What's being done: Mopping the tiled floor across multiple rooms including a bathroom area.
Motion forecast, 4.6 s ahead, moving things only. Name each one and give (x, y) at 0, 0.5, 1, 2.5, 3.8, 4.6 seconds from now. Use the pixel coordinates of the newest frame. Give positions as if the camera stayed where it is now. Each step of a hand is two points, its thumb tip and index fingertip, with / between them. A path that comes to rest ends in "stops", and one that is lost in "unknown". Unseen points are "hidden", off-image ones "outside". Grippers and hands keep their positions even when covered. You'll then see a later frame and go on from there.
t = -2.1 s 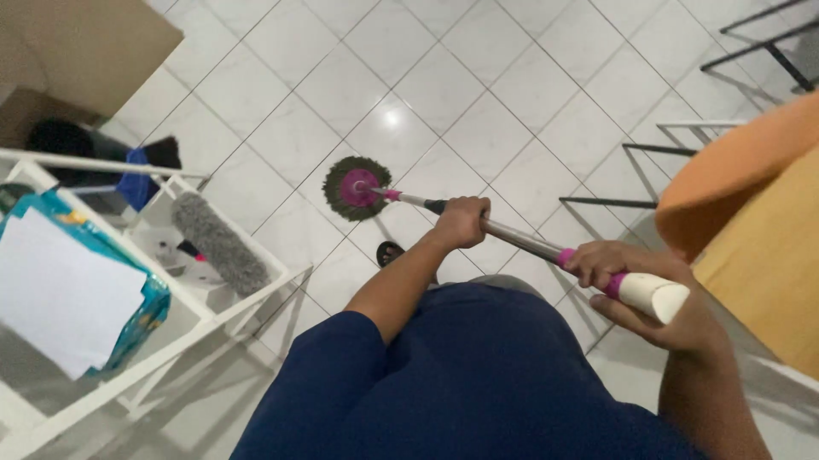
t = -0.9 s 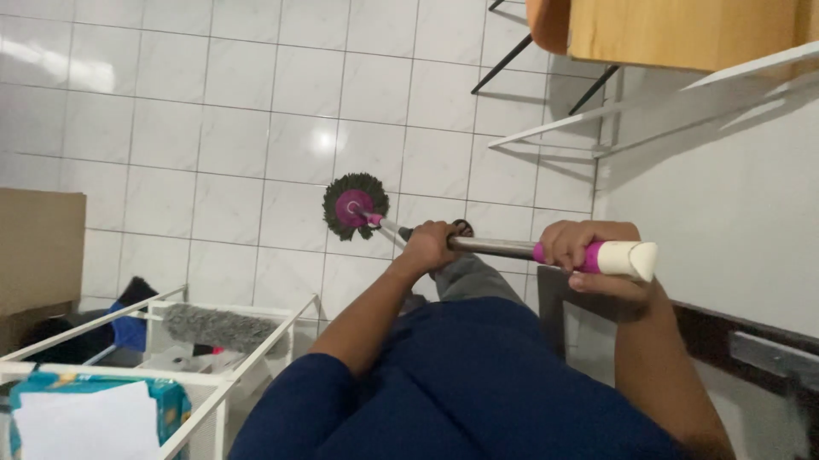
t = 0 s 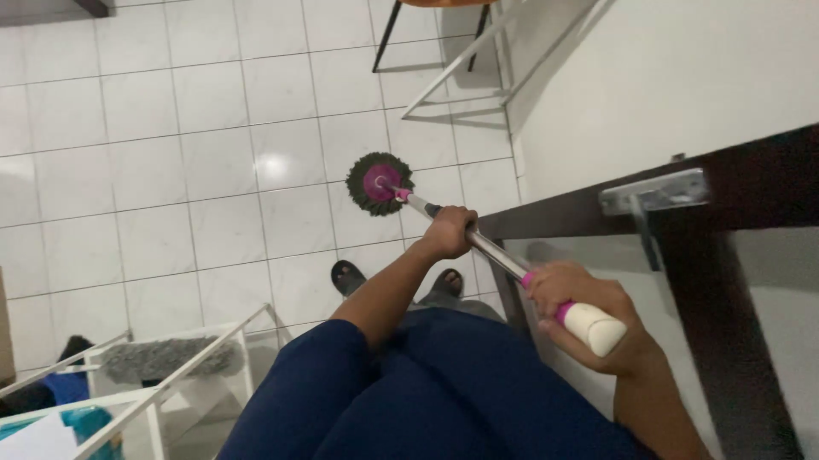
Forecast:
pink spin mop with metal handle: (480, 240) (516, 272) (414, 314) (563, 369) (510, 411) outside
left hand: (474, 240)/(470, 231) (501, 259)/(504, 256) (410, 306)/(410, 296) (539, 348)/(541, 340) (483, 370)/(484, 363) (531, 443)/(528, 430)
right hand: (538, 327)/(547, 317) (589, 373)/(603, 364) (495, 399)/(504, 381) outside outside outside

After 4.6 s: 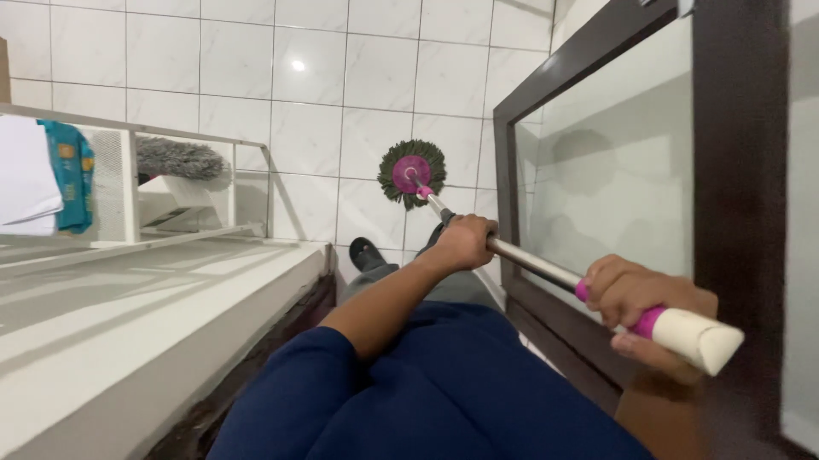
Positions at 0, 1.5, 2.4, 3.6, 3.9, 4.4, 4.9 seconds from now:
pink spin mop with metal handle: (502, 248) (608, 414) outside outside outside outside outside
pink mop bucket with spinner: hidden (361, 364) (361, 364) outside outside (343, 388) (343, 388)
left hand: (490, 250)/(490, 240) (574, 367)/(576, 354) outside outside outside outside outside
right hand: (612, 338)/(629, 328) outside outside outside outside outside outside

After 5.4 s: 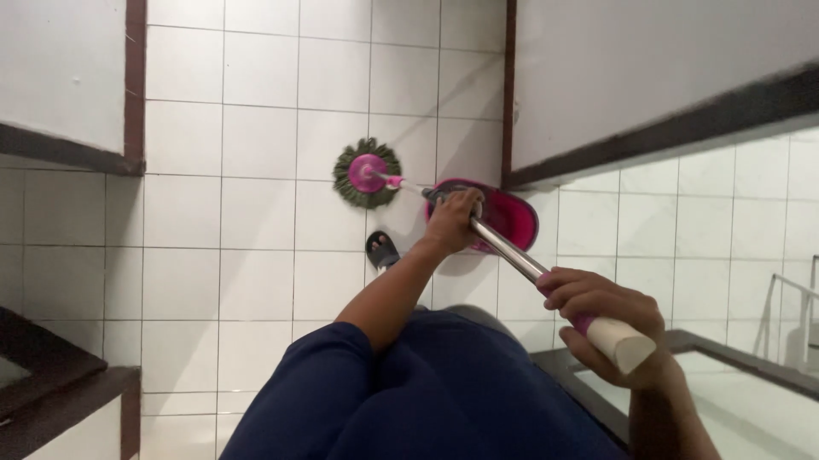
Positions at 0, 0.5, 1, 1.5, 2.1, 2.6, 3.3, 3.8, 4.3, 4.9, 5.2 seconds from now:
pink spin mop with metal handle: (486, 234) (436, 187) (398, 188) (468, 109) (503, 117) (445, 203) (429, 200) outside outside outside outside
left hand: (480, 229)/(480, 200) (440, 195)/(432, 179) (399, 201)/(389, 190) (462, 138)/(450, 124) (502, 126)/(493, 118) (448, 197)/(432, 195) (418, 208)/(414, 208) (436, 19)/(429, 14) outside outside outside
right hand: (559, 330)/(562, 317) (520, 246)/(521, 231) (505, 194)/(499, 181) (597, 77)/(578, 62) (617, 117)/(612, 94) (563, 181)/(548, 165) (522, 131)/(502, 128) outside outside outside outside

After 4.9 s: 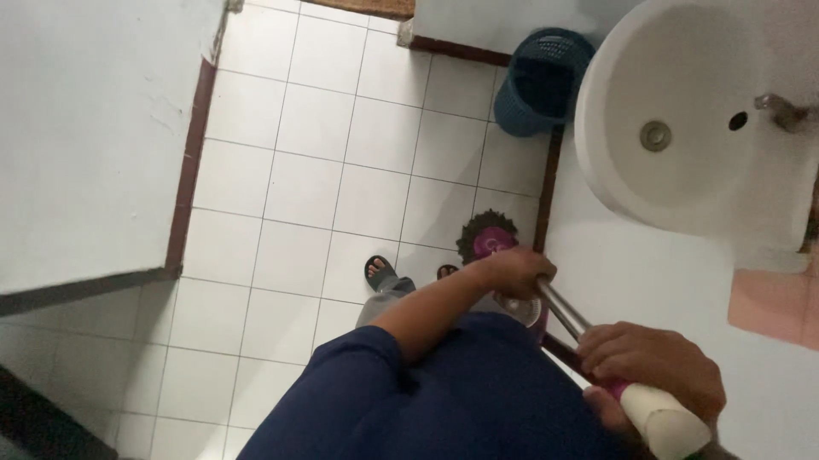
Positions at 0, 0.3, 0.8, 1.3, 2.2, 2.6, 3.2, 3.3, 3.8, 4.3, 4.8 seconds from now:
pink spin mop with metal handle: (550, 294) (510, 269) (422, 192) (336, 210) outside outside (320, 40) (315, 64) (335, 103) (368, 92) (311, 276)
left hand: (541, 295)/(540, 286) (501, 261)/(505, 253) (414, 183)/(420, 174) (331, 219)/(331, 209) (461, 48)/(460, 39) (422, 15)/(422, 8) (318, 76)/(317, 68) (319, 105)/(315, 99) (349, 137)/(340, 127) (380, 106)/(380, 100) (329, 265)/(327, 262)
right hand: (577, 377)/(596, 373) (508, 365)/(534, 354) (436, 282)/(441, 263) (404, 234)/(392, 215) outside outside outside outside (379, 27)/(375, 20) (440, 12)/(448, 12) (370, 298)/(368, 295)

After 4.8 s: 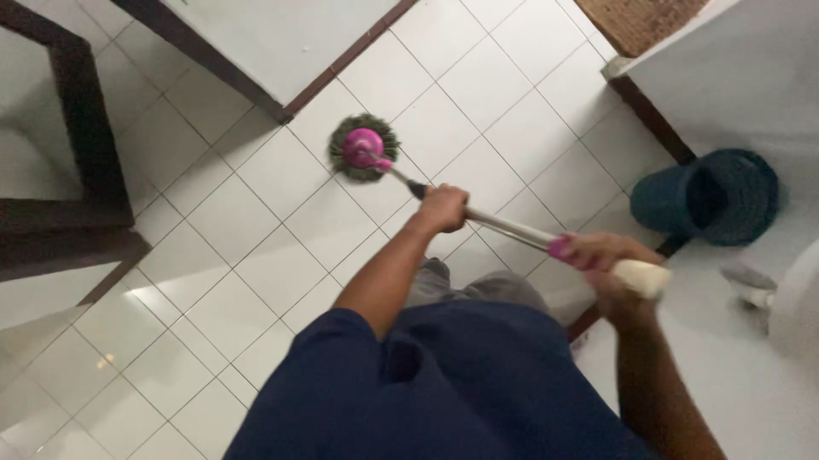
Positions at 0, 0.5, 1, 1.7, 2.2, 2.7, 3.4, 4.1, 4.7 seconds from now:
pink spin mop with metal handle: (481, 217) (475, 337) outside (253, 341) (291, 434) outside (227, 381) outside outside
left hand: (466, 216)/(463, 213) (460, 316)/(466, 306) outside (277, 306)/(287, 301) (320, 386)/(334, 390) (364, 459)/outside (259, 336)/(268, 328) outside (269, 425)/(280, 422)
right hand: (601, 279)/(594, 275) outside outside outside outside outside outside outside outside

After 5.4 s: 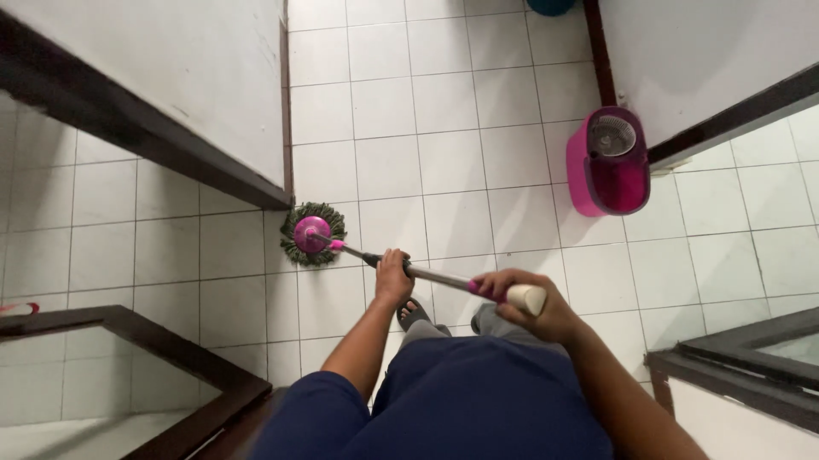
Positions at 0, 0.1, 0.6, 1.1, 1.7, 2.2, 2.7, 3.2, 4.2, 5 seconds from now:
pink spin mop with metal handle: (422, 273) (432, 273) (596, 239) (590, 220) (456, 196) (484, 170) (551, 169) (416, 134) (626, 108) outside
left hand: (412, 271)/(407, 259) (419, 270)/(417, 254) (561, 246)/(564, 234) (555, 233)/(557, 223) (437, 212)/(439, 204) (480, 196)/(482, 187) (533, 191)/(540, 189) (407, 161)/(408, 155) (594, 109)/(604, 114) (390, 2)/outside
right hand: (493, 311)/(494, 300) (505, 317)/(507, 306) (748, 276)/(745, 265) (754, 230)/(755, 229) (548, 196)/(545, 190) (565, 166)/(565, 162) (692, 182)/(683, 184) (478, 128)/(477, 119) outside/(809, 155) outside

